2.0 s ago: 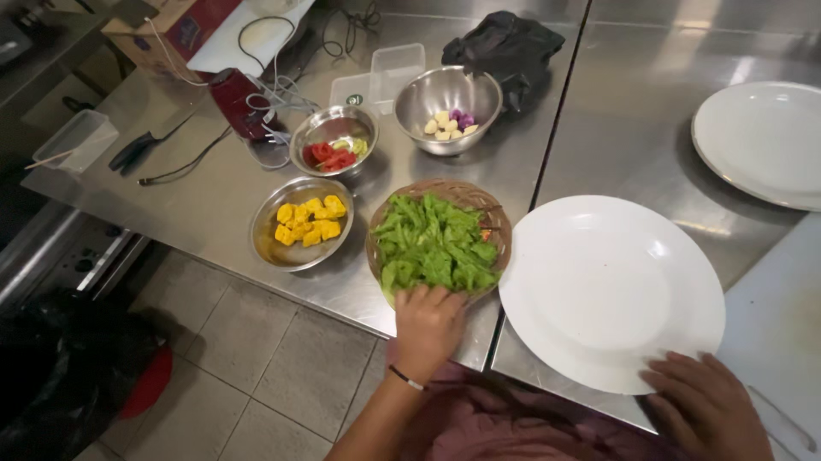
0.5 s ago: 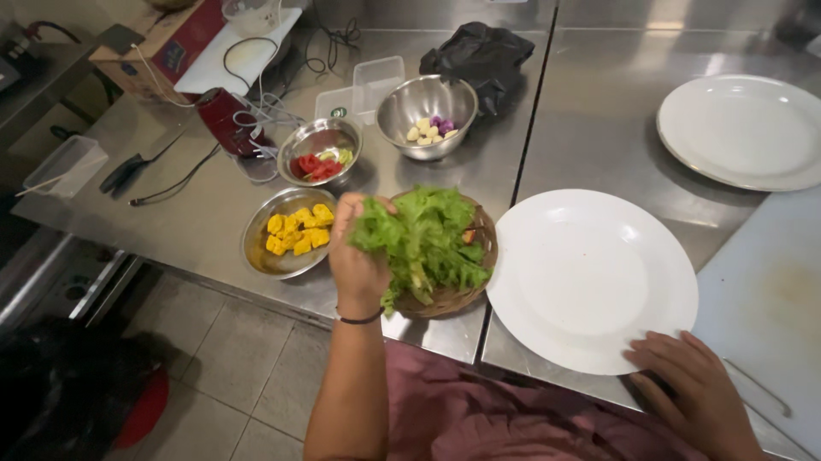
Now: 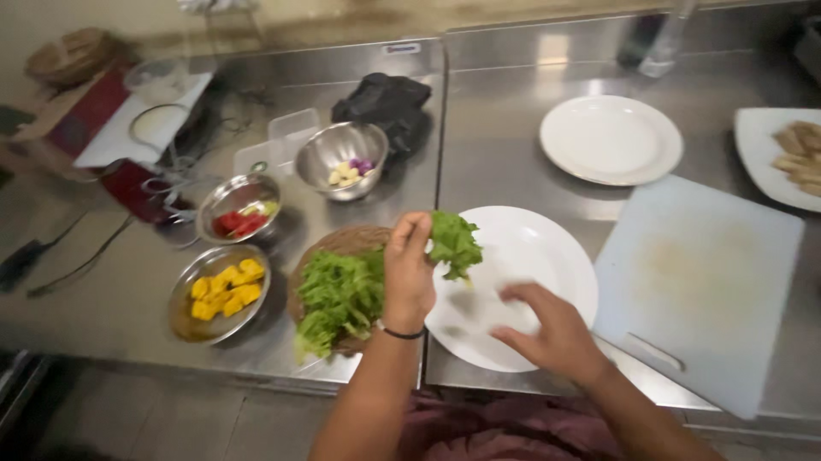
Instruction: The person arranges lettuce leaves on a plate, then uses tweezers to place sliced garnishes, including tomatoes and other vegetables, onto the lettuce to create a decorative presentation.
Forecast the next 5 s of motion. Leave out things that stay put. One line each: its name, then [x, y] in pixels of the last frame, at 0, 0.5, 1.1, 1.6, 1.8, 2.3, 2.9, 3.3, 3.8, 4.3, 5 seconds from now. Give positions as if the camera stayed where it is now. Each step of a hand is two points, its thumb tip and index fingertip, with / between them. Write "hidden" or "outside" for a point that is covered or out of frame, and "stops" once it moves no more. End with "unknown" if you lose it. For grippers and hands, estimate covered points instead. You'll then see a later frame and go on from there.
broad green lettuce leaf: [453, 243] [511, 230] [552, 208] [510, 242] [511, 250] [525, 247] [510, 225] [488, 226] [486, 223] [470, 205] [483, 238]
left hand: [424, 220]/[432, 221] [515, 228]/[491, 193] [481, 221]/[474, 209] [501, 250]/[477, 208] [494, 246]/[492, 229] [509, 242]/[509, 243] [470, 220]/[474, 220] [455, 218]/[448, 216] [466, 227]/[464, 212] [446, 212]/[455, 199] [472, 235]/[467, 204]
right hand: [496, 332]/[505, 293] [543, 214]/[525, 218] [516, 241]/[515, 225] [528, 234]/[525, 207] [533, 243]/[541, 218] [539, 237]/[539, 203] [551, 211]/[533, 176] [530, 225]/[532, 201] [496, 247]/[510, 232] [511, 213]/[507, 204] [501, 243]/[504, 228]

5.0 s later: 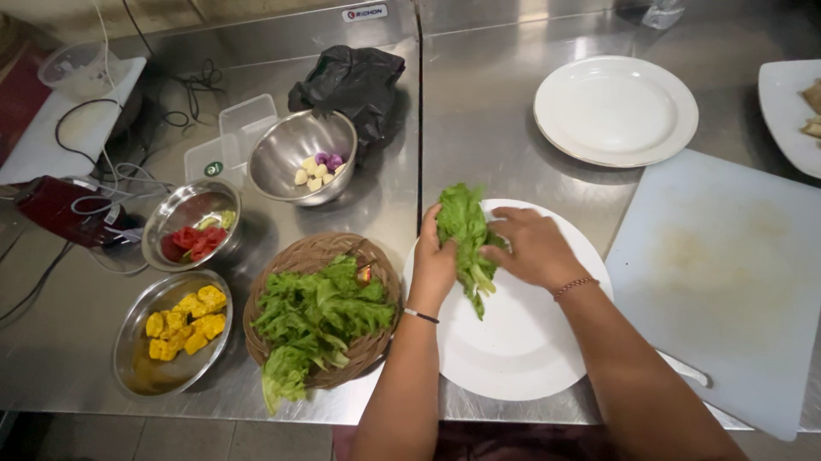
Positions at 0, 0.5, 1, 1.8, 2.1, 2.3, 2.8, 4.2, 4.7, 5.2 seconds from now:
broad green lettuce leaf: [467, 241] [483, 235] [483, 231] [490, 248] stops
left hand: [454, 238]/[445, 201] [446, 246]/[432, 189] [443, 250]/[425, 199] [439, 244]/[427, 217] [470, 248]/[462, 231] [450, 241]/[435, 230] [471, 227]/[462, 221] [439, 265]/[451, 244] [438, 266]/[449, 239] [436, 258]/[440, 240]
right hand: [488, 247]/[490, 227] [523, 225]/[518, 218] [504, 263]/[507, 255] [524, 226]/[530, 219] [531, 223]/[536, 213] [533, 219]/[535, 204] [524, 235]/[529, 219] [497, 277]/[487, 278] [503, 302]/[506, 306] [495, 290]/[491, 285]

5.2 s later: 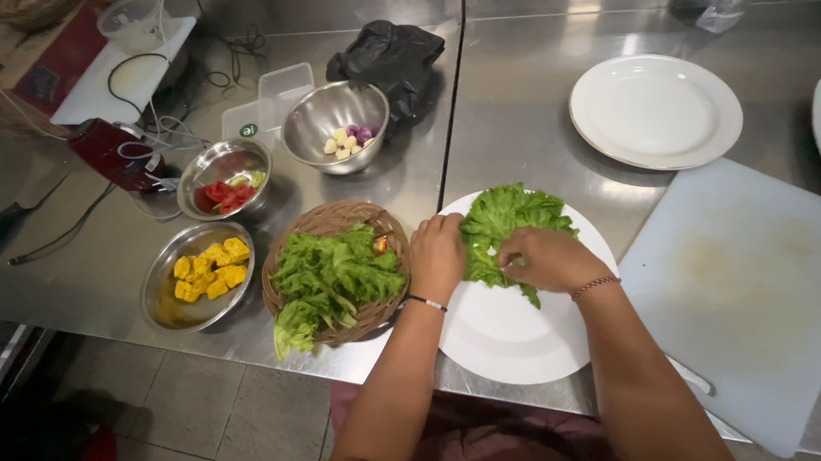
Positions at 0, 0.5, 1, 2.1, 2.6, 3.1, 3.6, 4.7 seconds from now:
left hand: [454, 233]/[461, 216] [455, 235]/[458, 230] [459, 226]/[459, 226] [486, 255]/[490, 230] [483, 255]/[486, 228] [488, 248]/[489, 222] [425, 347]/[427, 337] [422, 345]/[419, 332]
right hand: [509, 271]/[505, 266] [506, 253]/[495, 230] [533, 214]/[536, 206] [553, 202]/[553, 190] [518, 239]/[517, 237] [509, 249]/[506, 248] [501, 249]/[509, 248] [339, 313]/[342, 304]

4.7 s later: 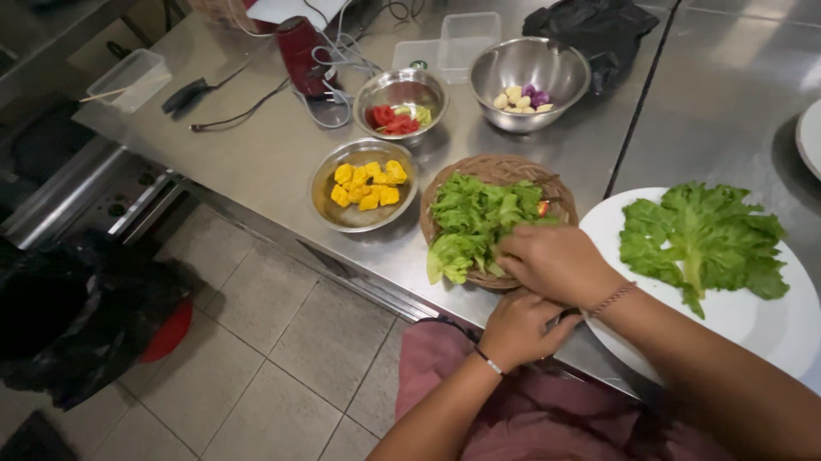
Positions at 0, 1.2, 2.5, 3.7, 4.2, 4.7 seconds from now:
ruffled green lettuce leaf: [503, 205] [509, 212] [616, 282] [662, 290] [685, 269] [693, 273]
small pale green lettuce leaf: [458, 256] hidden [546, 241] stops
left hand: [577, 321]/[572, 308] [574, 314]/[572, 300] [572, 278]/[591, 257] [615, 291]/[616, 277] [609, 281]/[588, 258] [674, 286]/[666, 290]
right hand: [504, 262]/[506, 254] [513, 215]/[515, 209] [661, 300]/[654, 299] [702, 265]/[707, 254] [772, 252]/[773, 221] [754, 271]/[747, 231]

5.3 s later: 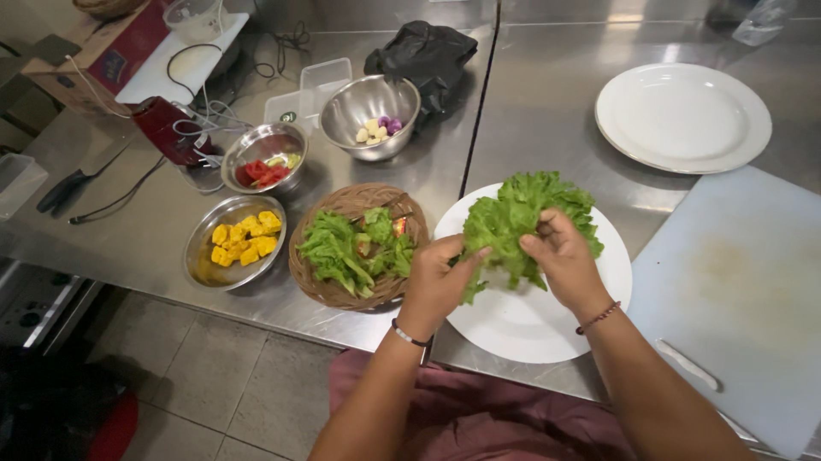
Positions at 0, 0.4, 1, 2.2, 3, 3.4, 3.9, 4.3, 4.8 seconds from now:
ruffled green lettuce leaf: [500, 241] [484, 261] [490, 271] [473, 278] [485, 285] [481, 277] [484, 275] stops
small pale green lettuce leaf: [391, 251] [391, 251] [391, 251] [388, 233] [379, 236] stops
left hand: [486, 252]/[468, 260] [471, 249]/[480, 230] [457, 261]/[464, 219] [409, 265]/[422, 249] [462, 252]/[466, 225] [455, 251]/[456, 228] [451, 252]/[457, 210] [468, 264]/[469, 251] [486, 268]/[474, 236]
right hand: [523, 239]/[525, 224] [490, 283]/[501, 219] [505, 280]/[498, 239] [497, 286]/[477, 253] [497, 286]/[482, 247] [493, 291]/[467, 251] [500, 288]/[480, 239] [519, 269]/[506, 248] [515, 298]/[514, 290]

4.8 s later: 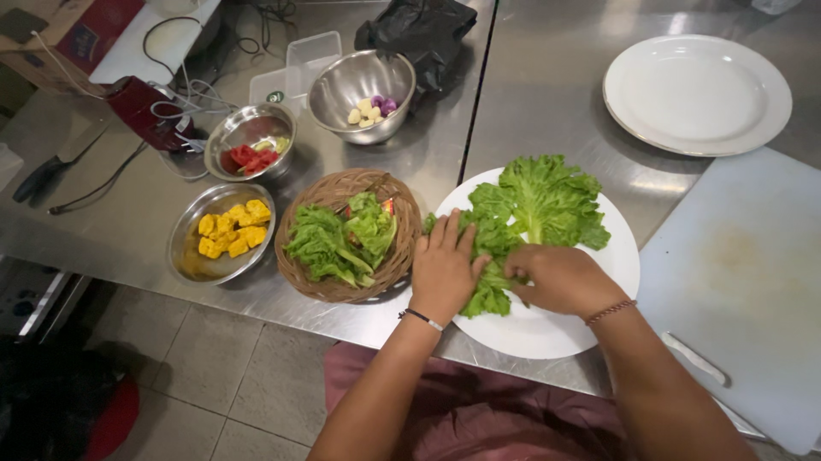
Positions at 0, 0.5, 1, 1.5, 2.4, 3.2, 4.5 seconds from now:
ruffled green lettuce leaf: [488, 262] [483, 261] [463, 263] [467, 266] [463, 267] [460, 266] [482, 269]
left hand: [484, 256]/[471, 223] [479, 275]/[465, 247] [464, 318]/[465, 313] [460, 318]/[462, 307] [478, 333]/[465, 294] [472, 327]/[464, 301] [481, 260]/[477, 231]
right hand: [514, 288]/[513, 280] [507, 264]/[499, 254] [490, 279]/[479, 261] [486, 298]/[487, 288] [489, 298]/[493, 288] [492, 271]/[491, 262] [498, 298]/[491, 283]

